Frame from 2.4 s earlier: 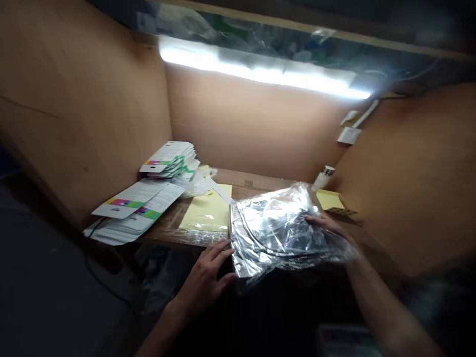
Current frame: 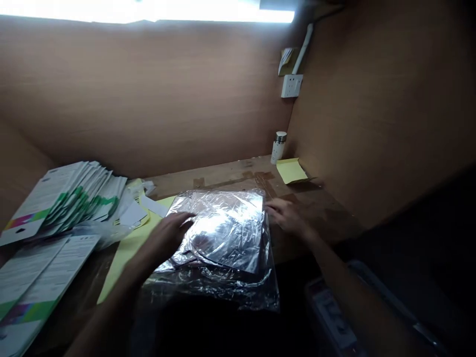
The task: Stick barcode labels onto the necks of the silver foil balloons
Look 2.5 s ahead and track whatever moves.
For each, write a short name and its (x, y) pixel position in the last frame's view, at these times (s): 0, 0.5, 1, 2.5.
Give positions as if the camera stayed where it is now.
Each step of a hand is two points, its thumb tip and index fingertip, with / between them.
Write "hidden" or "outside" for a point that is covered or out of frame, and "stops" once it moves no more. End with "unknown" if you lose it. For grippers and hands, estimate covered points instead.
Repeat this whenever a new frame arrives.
stack of silver foil balloons: (217, 234) (211, 236) (214, 242) (237, 245)
clear plastic bag: (216, 252) (217, 252) (222, 258) (258, 272)
left hand: (192, 223)/(196, 218) (237, 206)/(234, 194) (239, 205)/(236, 194) (238, 195)/(239, 192)
right hand: (267, 210)/(263, 210) (254, 192)/(259, 197) (250, 210)/(254, 210) (344, 289)/(333, 287)

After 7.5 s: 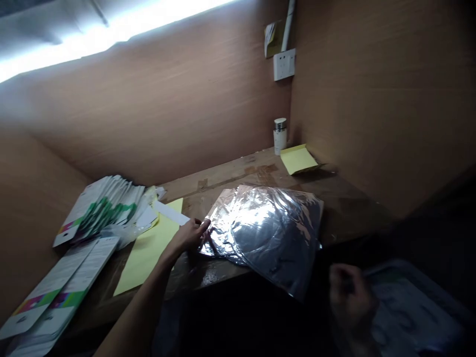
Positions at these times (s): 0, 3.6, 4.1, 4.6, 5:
stack of silver foil balloons: (264, 230) (222, 232) (154, 247) (177, 247) (146, 255)
left hand: (210, 224)/(203, 227) (186, 190)/(202, 181) (187, 311)/(196, 263) unknown
right hand: (315, 262)/(320, 257) (288, 176)/(294, 172) (244, 276)/(222, 253) (242, 264)/(237, 258) (223, 270)/(222, 275)

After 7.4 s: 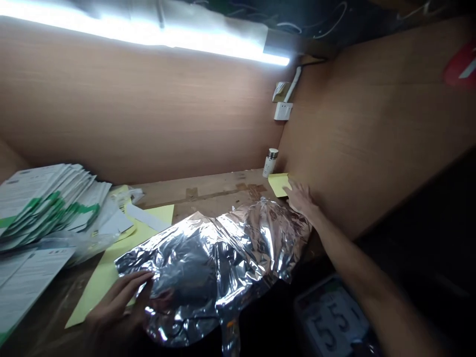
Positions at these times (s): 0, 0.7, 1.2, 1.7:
yellow barcode label sheet: (280, 184) (236, 289) (205, 322) (206, 347)
right hand: (287, 196)/(284, 189) (215, 257)/(215, 257) (199, 310)/(188, 281) (198, 309)/(194, 303)

